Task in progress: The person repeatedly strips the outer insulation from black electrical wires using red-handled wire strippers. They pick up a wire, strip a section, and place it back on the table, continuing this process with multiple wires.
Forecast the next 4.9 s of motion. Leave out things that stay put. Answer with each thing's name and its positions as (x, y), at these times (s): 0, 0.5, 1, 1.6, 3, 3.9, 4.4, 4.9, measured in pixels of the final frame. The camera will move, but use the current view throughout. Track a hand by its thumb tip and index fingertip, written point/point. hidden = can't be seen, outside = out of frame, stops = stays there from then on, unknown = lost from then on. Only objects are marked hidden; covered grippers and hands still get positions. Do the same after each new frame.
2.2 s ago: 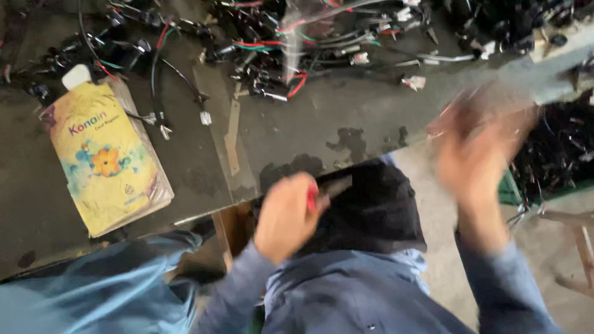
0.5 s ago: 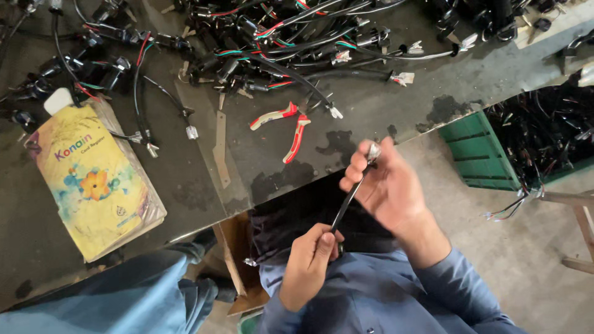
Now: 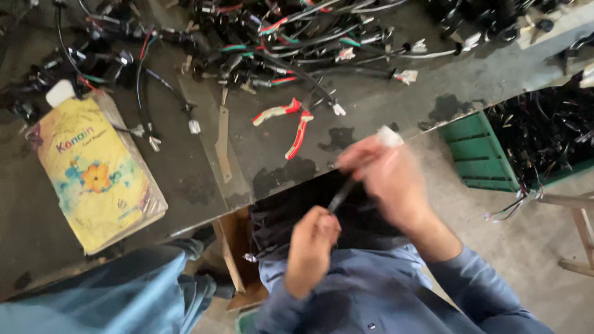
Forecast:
red-handled pliers: (299, 117) (299, 117) (299, 117) (299, 117) (299, 178) (319, 210) (324, 211) (315, 212)
black cable with key switch: (338, 199) (270, 182) (283, 175) (275, 177) (332, 145) (298, 161) (294, 166) (292, 187)
left hand: (328, 215)/(334, 230) (278, 199)/(290, 194) (313, 207)/(300, 190) (316, 211)/(302, 191) (305, 186)/(297, 183) (327, 216)/(317, 212) (337, 216)/(328, 210) (324, 220)/(314, 208)
right hand: (372, 170)/(358, 170) (322, 224)/(320, 202) (323, 220)/(323, 196) (327, 220)/(324, 196) (352, 194)/(349, 179) (334, 204)/(330, 187) (331, 205)/(336, 189) (333, 220)/(336, 205)

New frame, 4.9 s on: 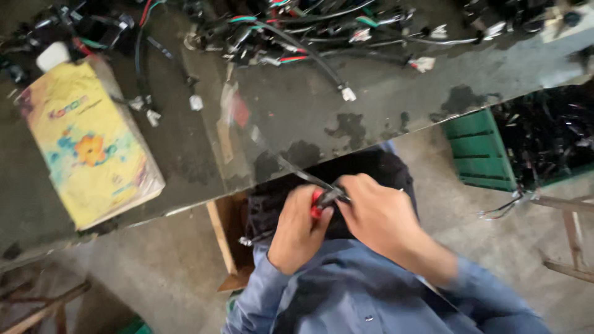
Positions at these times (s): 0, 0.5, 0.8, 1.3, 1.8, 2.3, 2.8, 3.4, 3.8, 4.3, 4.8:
red-handled pliers: (321, 200) (308, 129) (312, 101) (312, 101) (312, 101) (312, 101) (312, 101) (312, 101) (312, 101) (311, 185) (341, 198)
black cable with key switch: (299, 173) (502, 115) hidden hidden hidden hidden hidden hidden hidden hidden hidden
black cable with key switch: (297, 44) (297, 44) (310, 25) (363, 194) (313, 172) (277, 161) (283, 163) (270, 185) (291, 188) (347, 139) (313, 157)
left hand: (329, 209)/(320, 196) (314, 152)/(299, 123) (291, 14)/(294, 3) (350, 205)/(353, 201) (313, 190)/(327, 208) (313, 189)/(318, 174) (322, 200)/(314, 181) (325, 198)/(328, 188) (351, 212)/(354, 202) (315, 198)/(307, 189) (348, 207)/(344, 196)
right hand: (339, 209)/(343, 194) (478, 119)/(514, 98) (328, 213)/(336, 199) (365, 174)/(357, 172) (348, 222)/(343, 196) (333, 206)/(330, 192) (330, 211)/(323, 189) (332, 204)/(339, 191) (351, 214)/(343, 210) (364, 195)/(362, 180) (354, 201)/(343, 185)

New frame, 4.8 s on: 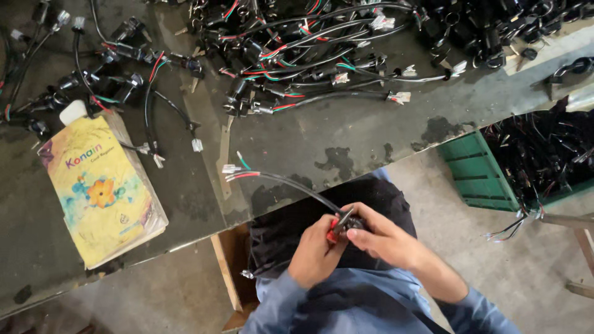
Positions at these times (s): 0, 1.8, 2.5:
red-handled pliers: (336, 228) (314, 209) (333, 125)
black cable with key switch: (306, 190) (455, 116) hidden
left hand: (343, 237)/(339, 226) (322, 218)/(309, 210) (304, 167)/(312, 173)
right hand: (348, 230)/(337, 215) (449, 143)/(452, 120) (353, 214)/(354, 196)

